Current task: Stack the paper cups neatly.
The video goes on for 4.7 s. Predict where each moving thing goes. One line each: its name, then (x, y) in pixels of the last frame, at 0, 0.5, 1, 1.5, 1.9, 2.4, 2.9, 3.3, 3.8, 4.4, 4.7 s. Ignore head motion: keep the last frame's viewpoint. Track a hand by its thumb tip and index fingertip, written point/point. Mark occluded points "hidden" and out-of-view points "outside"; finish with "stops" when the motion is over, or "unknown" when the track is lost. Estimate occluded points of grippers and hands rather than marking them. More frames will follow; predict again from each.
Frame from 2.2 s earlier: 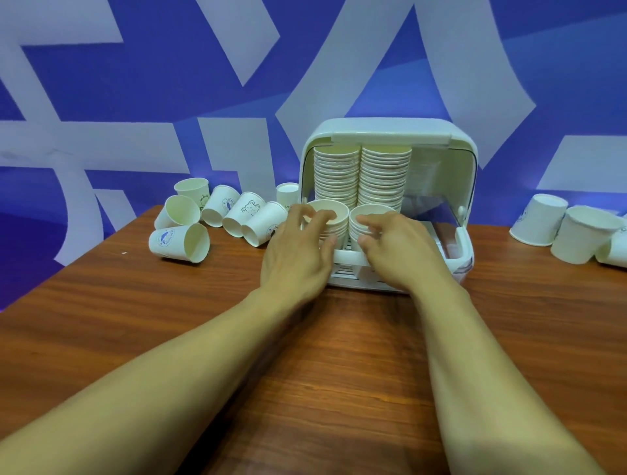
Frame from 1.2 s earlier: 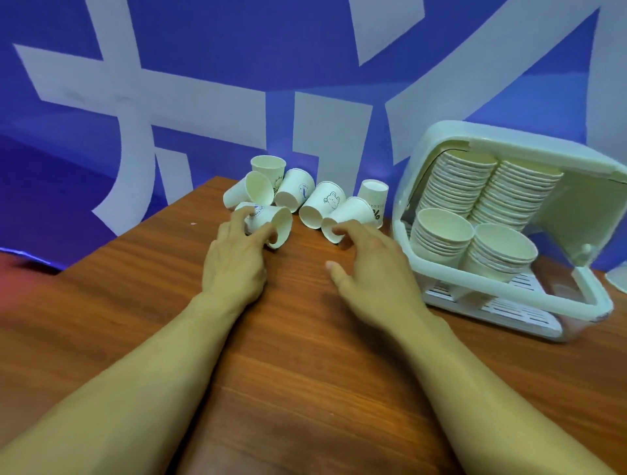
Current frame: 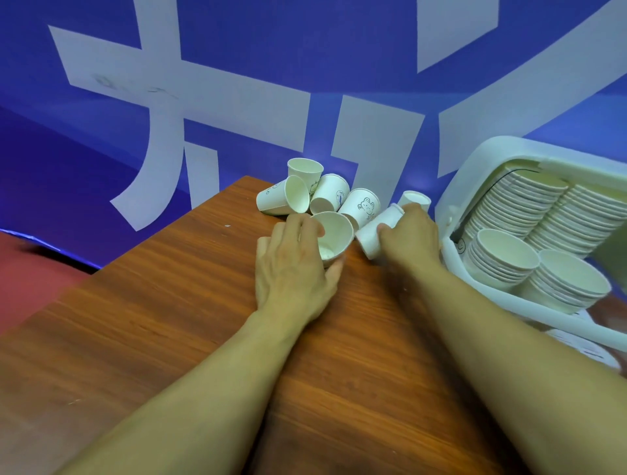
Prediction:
white paper cup with blue logo: (330, 238) (349, 236) (449, 217) (560, 207) (540, 198) (542, 211) (510, 248) stops
white paper cup with small print: (380, 231) (483, 237) (556, 225) outside outside (568, 268) (569, 266) (569, 265) (579, 271) stops
white paper cup with black lettering: (283, 196) (283, 196) (283, 196) (283, 196) (283, 196) (283, 196) (283, 196) (283, 196) (283, 196) (286, 193) (296, 192)
left hand: (341, 254)/(318, 235) (353, 254)/(352, 242) (450, 239)/(444, 236) (592, 216)/(594, 194) (567, 210)/(572, 193) (566, 220)/(580, 200) (549, 278)/(526, 262) (540, 282)/(531, 255) (417, 238)/(416, 209) (293, 213)/(296, 209) (292, 217)/(296, 210)
right hand: (383, 224)/(399, 212) (493, 244)/(486, 229) (566, 230)/(549, 215) outside outside (522, 283)/(532, 265) (526, 286)/(535, 266) (529, 286)/(537, 260) (496, 270)/(511, 233) (437, 298)/(442, 264) (428, 299)/(434, 261)

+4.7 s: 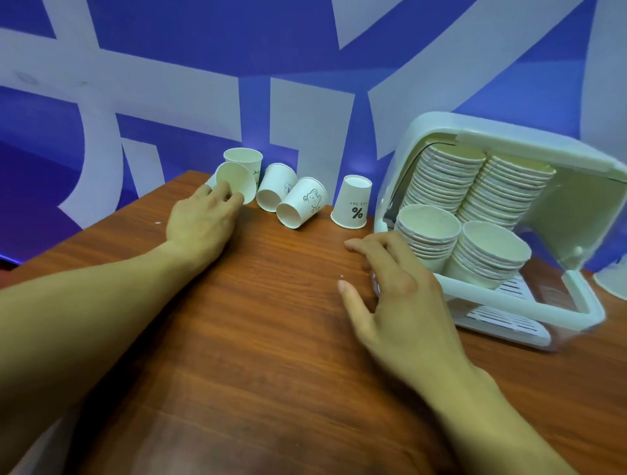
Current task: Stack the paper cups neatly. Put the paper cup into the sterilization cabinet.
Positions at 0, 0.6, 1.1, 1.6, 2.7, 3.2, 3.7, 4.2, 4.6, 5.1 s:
white paper cup with black lettering: (232, 183) (234, 203) (233, 203) (245, 209) (444, 189) (437, 225) stops
white paper cup with bear drawing: (302, 202) (294, 201) (297, 202) (395, 213) (560, 166) (626, 148) (500, 234) (499, 240) stops
left hand: (222, 210)/(228, 202) (245, 207)/(242, 211) (240, 205)/(239, 209) (251, 212)/(247, 211) (447, 207)/(465, 195) (448, 244)/(461, 223) (452, 250)/(456, 227) (440, 265)/(455, 230) (451, 257)/(458, 209) (255, 188)/(254, 174)
right hand: (340, 284)/(345, 245) (287, 192)/(311, 180) (298, 200)/(315, 192) (410, 217)/(412, 218) (623, 161)/(598, 170) outside (494, 237)/(478, 244) (455, 270)/(474, 247) (467, 249)/(487, 214) (361, 265)/(369, 241)

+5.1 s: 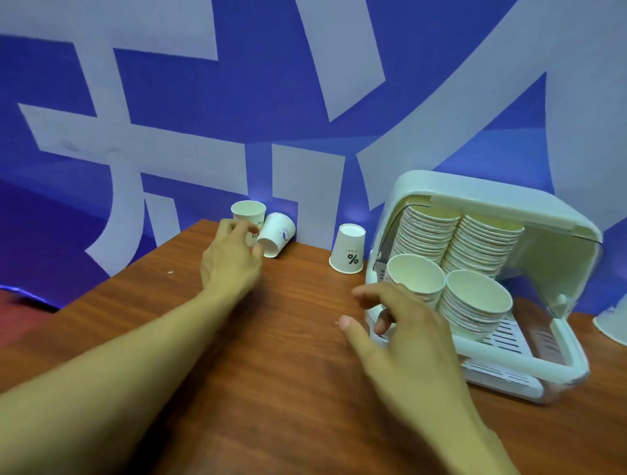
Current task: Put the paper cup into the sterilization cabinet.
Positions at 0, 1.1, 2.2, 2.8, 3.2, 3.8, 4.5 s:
white paper cup with cartoon and lettering: (249, 216) (191, 231) (216, 230) (424, 212) (424, 267) (421, 277) (422, 276)
white paper cup with round blue logo: (275, 234) (275, 234) (271, 246) (516, 226) (538, 236) (479, 291) (478, 291)
left hand: (255, 241)/(255, 228) (201, 248)/(195, 243) (216, 243)/(215, 246) (425, 218)/(418, 242) (435, 265)/(420, 277) (433, 280)/(423, 296) (432, 280)/(424, 298)
right hand: (340, 321)/(348, 299) (255, 274)/(269, 246) (276, 239)/(281, 247) (555, 226)/(536, 236) (575, 231)/(552, 235) (473, 288)/(469, 296) (436, 321)/(456, 297)

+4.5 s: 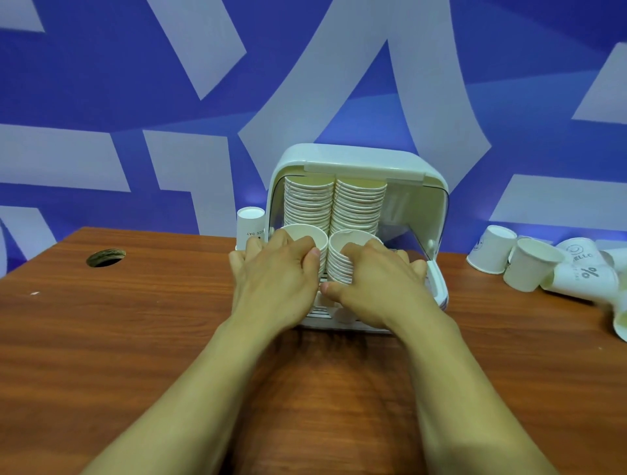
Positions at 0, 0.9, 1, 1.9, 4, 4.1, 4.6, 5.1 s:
white paper cup with percent sign: (251, 227) (257, 228) (259, 228) (228, 251) (573, 349) (554, 315) (309, 196) (289, 192)
white paper cup with dark drawing: hidden hidden hidden hidden outside outside (418, 191) (354, 228)
left hand: (310, 244)/(307, 263) (261, 230)/(260, 208) (267, 237)/(261, 207) (234, 241)/(223, 241) (585, 368)/(570, 369) (562, 325)/(544, 325) (311, 186)/(306, 180) (291, 183)/(291, 181)
right hand: (319, 282)/(340, 257) (326, 228)/(335, 213) (326, 228)/(335, 213) (331, 209)/(342, 197) outside outside (441, 200)/(440, 164) (370, 235)/(344, 213)

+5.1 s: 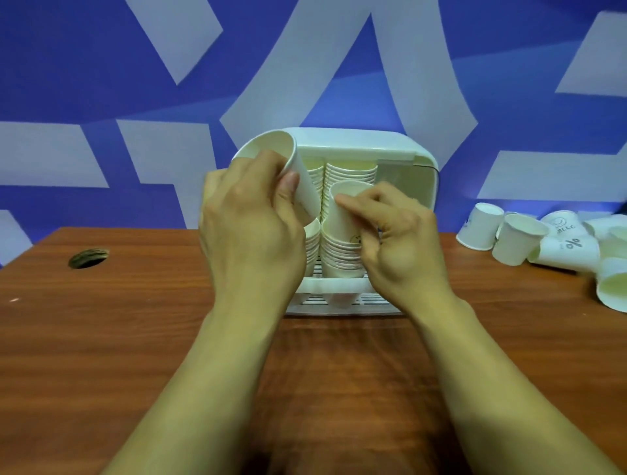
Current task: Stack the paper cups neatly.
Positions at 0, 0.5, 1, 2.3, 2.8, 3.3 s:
white paper cup with percent sign: (280, 176) (279, 192) (293, 226) (284, 222) stops
white paper cup with dark drawing: (348, 212) (345, 228) (347, 229) (359, 229) stops
white paper cup: (518, 239) (518, 239) (518, 239) (518, 239) (523, 239) (544, 269)
left hand: (282, 167)/(282, 165) (275, 202)/(290, 191) (311, 250)/(308, 237) (577, 291)/(577, 267) (520, 253)/(523, 246) (556, 287)/(564, 277)
right hand: (364, 218)/(337, 197) (336, 249)/(318, 230) (337, 248)/(322, 229) (600, 308)/(608, 287) (592, 310)/(596, 291) (591, 309)/(609, 287)

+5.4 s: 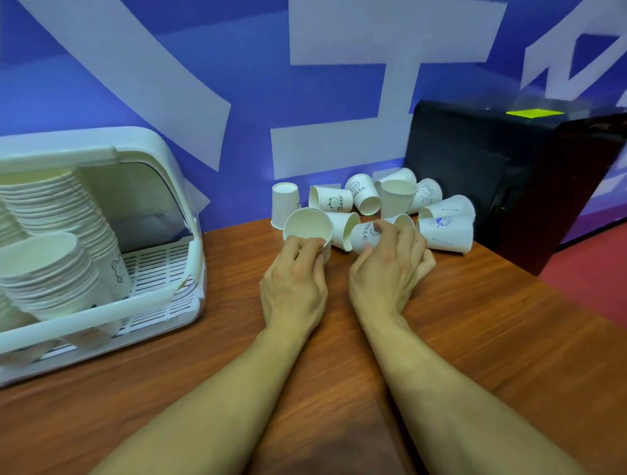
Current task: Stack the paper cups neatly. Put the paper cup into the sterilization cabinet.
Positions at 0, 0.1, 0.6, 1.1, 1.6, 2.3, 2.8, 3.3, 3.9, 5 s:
white paper cup: hidden (299, 241) outside outside outside outside outside outside outside hidden
white paper cup with HELLO smiley: (380, 234) (376, 233) (279, 236) outside outside (32, 253) (28, 255) (35, 252) stops
white paper cup with percent sign: (342, 229) (342, 229) (342, 229) (342, 229) (342, 229) (342, 229) (342, 229) (342, 229) (342, 229) (303, 277)
right hand: (369, 249)/(377, 226) (369, 249)/(372, 227) (277, 252)/(272, 237) outside outside outside outside (267, 273)/(263, 248) (329, 268)/(329, 250) (388, 241)/(407, 222)

